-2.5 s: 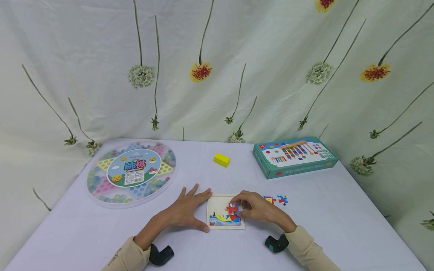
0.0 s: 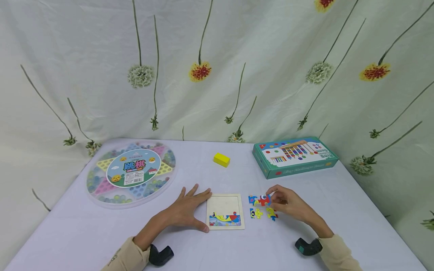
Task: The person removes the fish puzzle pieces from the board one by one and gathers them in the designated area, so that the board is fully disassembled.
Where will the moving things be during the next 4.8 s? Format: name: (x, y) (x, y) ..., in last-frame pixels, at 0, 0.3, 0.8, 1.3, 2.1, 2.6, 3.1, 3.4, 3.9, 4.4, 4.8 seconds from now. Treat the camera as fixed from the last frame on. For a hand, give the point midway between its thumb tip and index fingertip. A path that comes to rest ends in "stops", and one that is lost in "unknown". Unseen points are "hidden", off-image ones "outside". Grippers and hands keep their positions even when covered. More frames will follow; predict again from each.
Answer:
red and blue fish-eye puzzle piece: (264, 200) (269, 201) (276, 204) (283, 207) (286, 212) stops
right hand: (259, 200) (264, 201) (271, 204) (277, 206) (280, 210) stops

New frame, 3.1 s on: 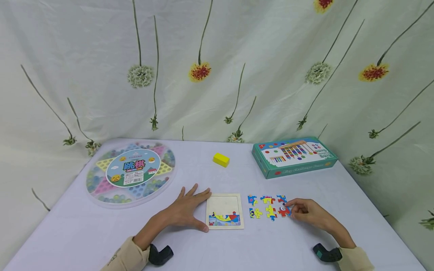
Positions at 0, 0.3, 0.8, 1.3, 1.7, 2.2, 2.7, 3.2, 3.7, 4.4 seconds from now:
right hand: (279, 210) (279, 210) (279, 211) (280, 211) (280, 211) (279, 208) (269, 202) (251, 199) (241, 199) (228, 199)

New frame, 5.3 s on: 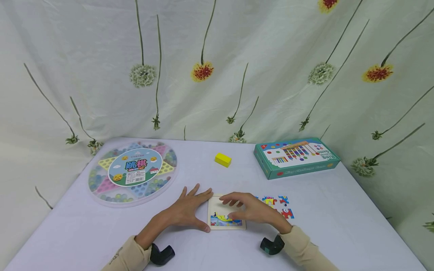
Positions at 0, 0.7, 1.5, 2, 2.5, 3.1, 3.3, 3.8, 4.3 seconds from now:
right hand: (215, 207) (209, 213) (209, 217) (209, 217) (209, 215) stops

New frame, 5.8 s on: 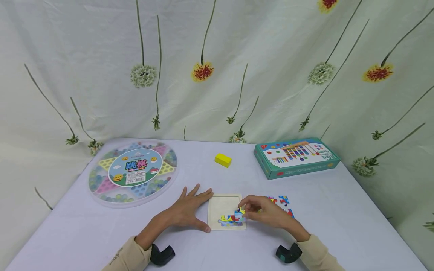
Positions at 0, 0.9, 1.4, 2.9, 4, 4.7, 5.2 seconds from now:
blue corner puzzle piece with pink spot: (240, 215) (247, 218) (252, 219) (259, 228) stops
right hand: (232, 211) (241, 213) (246, 215) (252, 223) (251, 223) (252, 223) (250, 220)

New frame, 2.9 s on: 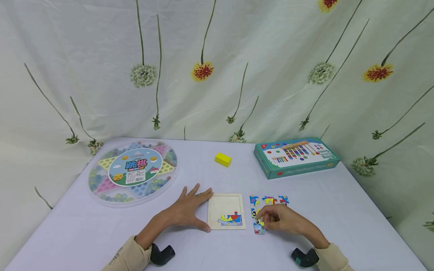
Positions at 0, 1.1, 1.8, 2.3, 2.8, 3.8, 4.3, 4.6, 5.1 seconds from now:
right hand: (251, 223) (251, 223) (251, 222) (250, 219) (237, 210) (221, 210) (220, 214) (221, 215) (221, 218)

